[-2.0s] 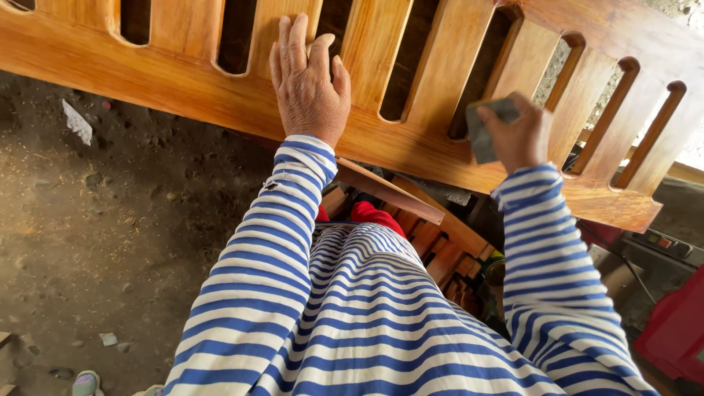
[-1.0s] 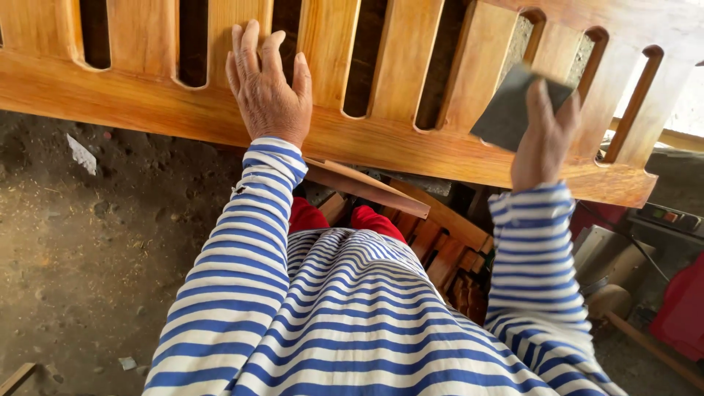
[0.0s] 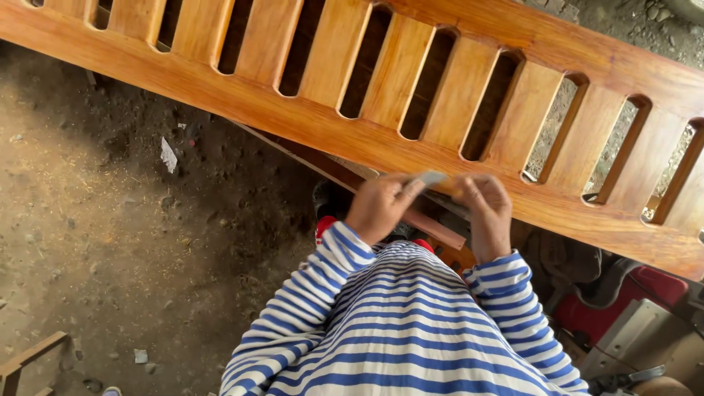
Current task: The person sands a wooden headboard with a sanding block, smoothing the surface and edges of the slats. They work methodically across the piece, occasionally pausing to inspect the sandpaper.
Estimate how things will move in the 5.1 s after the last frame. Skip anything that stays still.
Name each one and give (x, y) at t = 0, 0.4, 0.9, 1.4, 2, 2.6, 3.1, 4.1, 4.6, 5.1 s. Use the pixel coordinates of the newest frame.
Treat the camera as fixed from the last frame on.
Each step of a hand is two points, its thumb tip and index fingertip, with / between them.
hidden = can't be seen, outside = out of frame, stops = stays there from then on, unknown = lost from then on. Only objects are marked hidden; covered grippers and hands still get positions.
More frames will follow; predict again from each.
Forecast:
gray folded sandpaper: (427, 179) (206, 94) (319, 56) (354, 27) (339, 45) (314, 85) outside outside outside outside
left hand: (423, 186)/(423, 187) (200, 101)/(201, 86) (314, 73)/(328, 51) (357, 59)/(365, 33) (338, 72)/(350, 49) (317, 102)/(321, 90) (353, 11)/outside (434, 8)/(441, 4) outside (421, 13)/(433, 10)
right hand: (463, 179)/(461, 182) (482, 142)/(495, 136) (488, 138)/(509, 128) (490, 138)/(516, 129) (490, 138)/(519, 131) (485, 130)/(531, 127) (483, 129)/(535, 123) (490, 126)/(539, 121) stops

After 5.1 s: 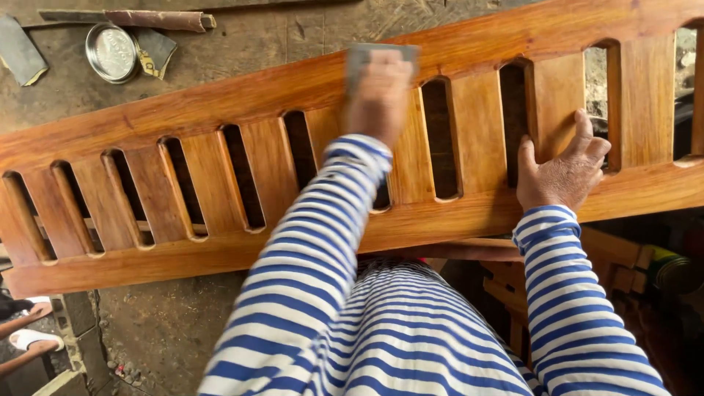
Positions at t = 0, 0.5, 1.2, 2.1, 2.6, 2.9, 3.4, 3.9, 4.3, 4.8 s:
gray folded sandpaper: (382, 65) (203, 97) (383, 48) (487, 39) (274, 72) (355, 82) (599, 28) (272, 88) (443, 68) (322, 91)
left hand: (400, 77)/(411, 68) (226, 104)/(227, 95) (394, 63)/(408, 54) (490, 62)/(511, 46) (286, 87)/(294, 76) (378, 103)/(382, 87) (609, 51)/(629, 34) (298, 96)/(292, 81) (453, 87)/(465, 68) (343, 102)/(350, 105)

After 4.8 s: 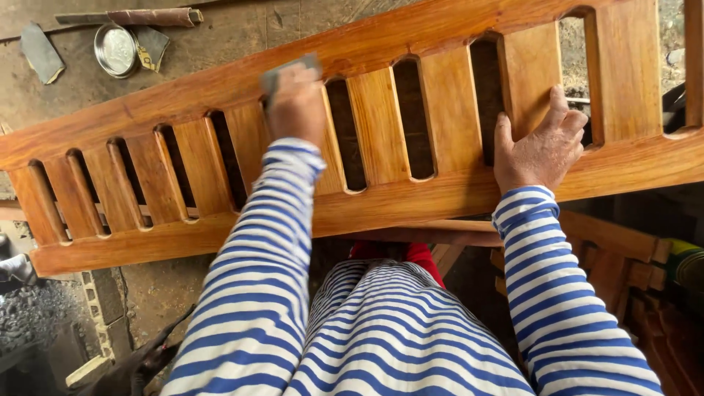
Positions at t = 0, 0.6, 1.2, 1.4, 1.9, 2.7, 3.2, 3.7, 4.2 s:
gray folded sandpaper: (290, 76) (289, 70) (435, 28) (392, 33) (224, 71) (120, 153) (202, 186) (207, 180) (203, 178)
left hand: (311, 86)/(318, 89) (305, 79)/(309, 69) (458, 39)/(468, 25) (407, 45)/(418, 22) (251, 72)/(255, 73) (134, 151)/(137, 146) (224, 189)/(220, 175) (234, 185)/(226, 169) (230, 187)/(221, 169)
right hand: (503, 117)/(558, 89) (504, 114)/(554, 89) (504, 117)/(556, 88) (502, 115)/(549, 89) (503, 115)/(551, 93) (499, 119)/(539, 99) (510, 115)/(554, 88) (388, 55)/(446, 5) (263, 107)/(249, 62)

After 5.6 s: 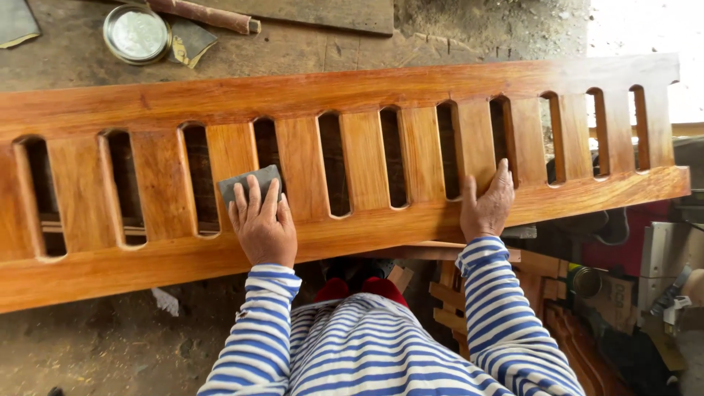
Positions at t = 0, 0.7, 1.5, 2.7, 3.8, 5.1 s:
gray folded sandpaper: (251, 188) (363, 203) (432, 224) (183, 262) (414, 219) (550, 197)
left hand: (282, 198)/(275, 180) (385, 220)/(388, 203) (451, 243)/(459, 224) (210, 261)/(203, 247) (300, 213)/(312, 192) (305, 207)/(314, 188)
right hand: (467, 178)/(506, 158) (458, 187)/(496, 163) (463, 184)/(501, 163) (463, 183)/(496, 166) (383, 241)/(391, 210) (539, 202)/(544, 195)

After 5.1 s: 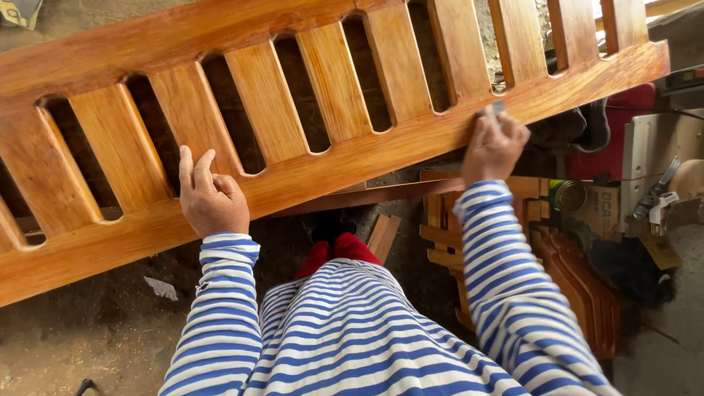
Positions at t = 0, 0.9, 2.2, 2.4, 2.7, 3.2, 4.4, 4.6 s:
gray folded sandpaper: (494, 111) (507, 121) (355, 245) (348, 244) (344, 242) (337, 225) (423, 145) (442, 138)
left hand: (208, 175)/(211, 151) (210, 182)/(211, 154) (348, 240)/(341, 251) (341, 234)/(330, 251) (326, 219)/(321, 251) (324, 212)/(306, 180) (438, 165)/(447, 144) (458, 160)/(469, 139)
right hand: (483, 119)/(488, 110) (514, 124)/(506, 121) (380, 224)/(368, 232) (373, 231)/(365, 238) (357, 233)/(357, 244) (347, 241)/(349, 234) (425, 229)/(422, 215) (433, 228)/(432, 215)

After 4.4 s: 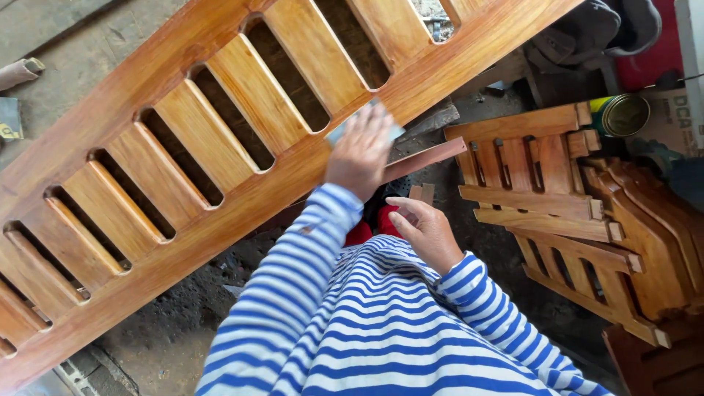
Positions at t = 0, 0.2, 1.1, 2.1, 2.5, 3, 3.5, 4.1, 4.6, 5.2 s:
gray folded sandpaper: (365, 128) (384, 113) (507, 121) (449, 185) (414, 241) (390, 248) (392, 240) (355, 109) (273, 52) outside
left hand: (391, 143)/(390, 119) (412, 131)/(414, 105) (501, 141)/(520, 121) (435, 166)/(444, 166) (415, 211)/(415, 225) (386, 221)/(383, 233) (401, 232)/(397, 229) (355, 117)/(356, 100) (277, 71)/(268, 44) (297, 5)/outside
right hand: (391, 217)/(387, 201) (407, 211)/(406, 196) (466, 204)/(461, 197) (507, 210)/(469, 200) (444, 230)/(434, 235) (426, 238)/(418, 246) (415, 221)/(410, 231) (524, 101)/(514, 101) outside (424, 5)/outside

